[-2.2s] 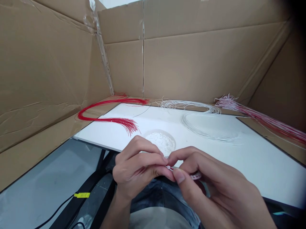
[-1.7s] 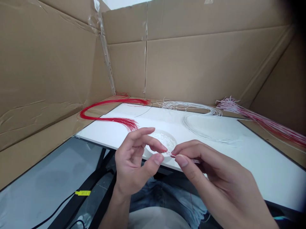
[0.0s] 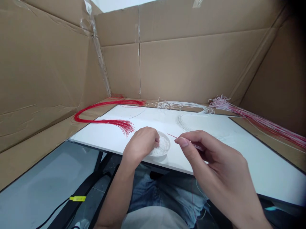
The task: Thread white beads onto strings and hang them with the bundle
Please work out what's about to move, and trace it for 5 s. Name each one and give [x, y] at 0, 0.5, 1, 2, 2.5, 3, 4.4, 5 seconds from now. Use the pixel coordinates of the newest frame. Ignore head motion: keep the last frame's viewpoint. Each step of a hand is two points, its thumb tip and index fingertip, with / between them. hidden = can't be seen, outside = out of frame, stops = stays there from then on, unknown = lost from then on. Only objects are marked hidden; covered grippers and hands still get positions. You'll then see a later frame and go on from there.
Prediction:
red and white beaded string: [182, 140] [183, 143] [180, 150] [181, 153] [182, 153] [182, 152] [163, 150] [175, 153]
pinch of small white beads: hidden [159, 134] [156, 140] hidden hidden [162, 145] [157, 145] [165, 150]
left hand: [155, 143]/[157, 147] [157, 133]/[159, 136] [155, 140]/[160, 140] [153, 142]/[160, 140] [154, 143]/[163, 142] [160, 144]/[164, 145] [162, 147]/[161, 148] [170, 152]/[168, 152]
right hand: [179, 140]/[177, 148] [170, 136]/[166, 142] [165, 141]/[167, 154] [165, 145]/[170, 158] [169, 146]/[173, 160] [167, 144]/[170, 157] [162, 145]/[163, 159] [173, 133]/[173, 134]

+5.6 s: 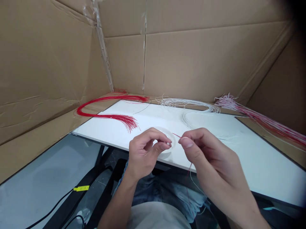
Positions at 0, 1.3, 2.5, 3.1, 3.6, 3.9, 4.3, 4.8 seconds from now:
red and white beaded string: [182, 138] [194, 162] [184, 155] [186, 153] [181, 150] [198, 166] [199, 168] [199, 168]
pinch of small white beads: [168, 144] [167, 153] [173, 151] [183, 152] [167, 153] [165, 154] [167, 155] [167, 156]
left hand: [173, 144]/[172, 145] [174, 158]/[170, 154] [181, 153]/[177, 153] [192, 161]/[187, 154] [179, 162]/[172, 154] [176, 163]/[170, 154] [180, 166]/[171, 156] [182, 169]/[172, 156]
right hand: [180, 137]/[180, 149] [177, 150]/[176, 168] [188, 137]/[185, 135] [190, 137]/[183, 137] [182, 145]/[179, 165] [176, 152]/[179, 172] [177, 155]/[178, 175] [177, 157]/[175, 174]

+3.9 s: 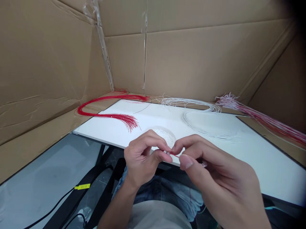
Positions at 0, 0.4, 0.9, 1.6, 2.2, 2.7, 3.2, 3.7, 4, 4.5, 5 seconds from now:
red and white beaded string: [201, 165] [201, 167] [201, 167] [202, 167] [202, 167] [201, 166] [201, 165] [202, 165] [202, 163] [201, 163] [194, 161]
pinch of small white beads: [167, 153] [169, 154] [169, 155] [169, 155] [169, 154] [171, 155] [171, 154] [172, 154] [173, 155] [174, 155] [177, 157]
left hand: [178, 162]/[171, 153] [182, 165]/[173, 155] [184, 168]/[174, 155] [182, 167]/[174, 155] [183, 166]/[175, 155] [186, 167]/[175, 156] [190, 167]/[176, 157] [184, 163]/[177, 156] [185, 160]/[178, 157] [186, 161]/[180, 157] [190, 162]/[182, 159]
right hand: [178, 151]/[181, 171] [179, 154]/[180, 174] [178, 156]/[177, 173] [182, 156]/[183, 176] [180, 153]/[182, 174] [179, 154]/[179, 174] [179, 152]/[180, 174] [180, 153]/[180, 172] [180, 151]/[184, 173] [182, 152]/[185, 176] [194, 139]/[183, 142]

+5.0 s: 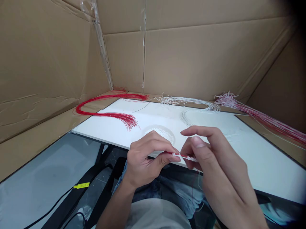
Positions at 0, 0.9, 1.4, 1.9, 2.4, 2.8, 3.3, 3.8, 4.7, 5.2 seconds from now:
red and white beaded string: [190, 158] [182, 144] [177, 151] [176, 152] [174, 153] [199, 164] [200, 165] [200, 165] [196, 162] [195, 162]
pinch of small white beads: [174, 154] [170, 153] [161, 145] [158, 139] [163, 147] [165, 148] [165, 148] [165, 148] [166, 151] [167, 152]
left hand: [186, 159]/[178, 156] [181, 162]/[174, 155] [172, 152]/[162, 146] [168, 142]/[161, 139] [171, 151]/[166, 145] [173, 152]/[169, 147] [178, 156]/[170, 148] [174, 151]/[169, 148] [175, 157]/[169, 154] [176, 158]/[170, 155]
right hand: [191, 136]/[180, 139] [182, 142]/[178, 155] [178, 147]/[177, 168] [177, 144]/[178, 168] [174, 148]/[175, 167] [176, 148]/[176, 167] [176, 147]/[176, 166] [176, 148]/[176, 165] [172, 150]/[172, 165] [172, 149]/[172, 168]

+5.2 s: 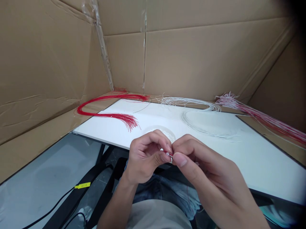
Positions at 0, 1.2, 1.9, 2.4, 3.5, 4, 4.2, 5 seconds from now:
red and white beaded string: [195, 163] [181, 156] [181, 142] [199, 161] [198, 160] [198, 159] [199, 161] [200, 160]
left hand: [176, 160]/[170, 157] [178, 154]/[173, 153] [181, 154]/[170, 138] [174, 152]/[156, 129] [172, 152]/[171, 131] [175, 157]/[177, 135] [176, 156]/[169, 128] [176, 158]/[158, 126]
right hand: [172, 151]/[172, 169] [180, 144]/[174, 161] [180, 140]/[176, 151] [181, 148]/[180, 165] [182, 150]/[181, 163] [182, 151]/[182, 166] [182, 150]/[184, 169] [180, 148]/[182, 169]

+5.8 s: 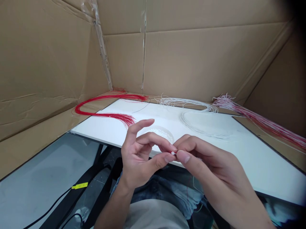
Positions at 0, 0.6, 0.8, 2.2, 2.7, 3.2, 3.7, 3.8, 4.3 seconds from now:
red and white beaded string: [177, 155] [177, 154] [178, 155] [182, 154] [180, 151] [185, 150] [185, 149] [185, 150] [166, 146]
left hand: [177, 156]/[157, 121] [177, 154]/[158, 120] [177, 156]/[157, 121] [176, 154]/[154, 122] [176, 153]/[152, 120] [169, 146]/[150, 119] [170, 152]/[148, 118] [168, 149]/[148, 118] [163, 146]/[151, 127]
right hand: [176, 146]/[176, 167] [176, 148]/[177, 169] [176, 148]/[178, 169] [180, 140]/[175, 159] [186, 138]/[181, 136] [169, 147]/[169, 147] [170, 146]/[170, 151] [170, 148]/[169, 152] [169, 147]/[170, 157]

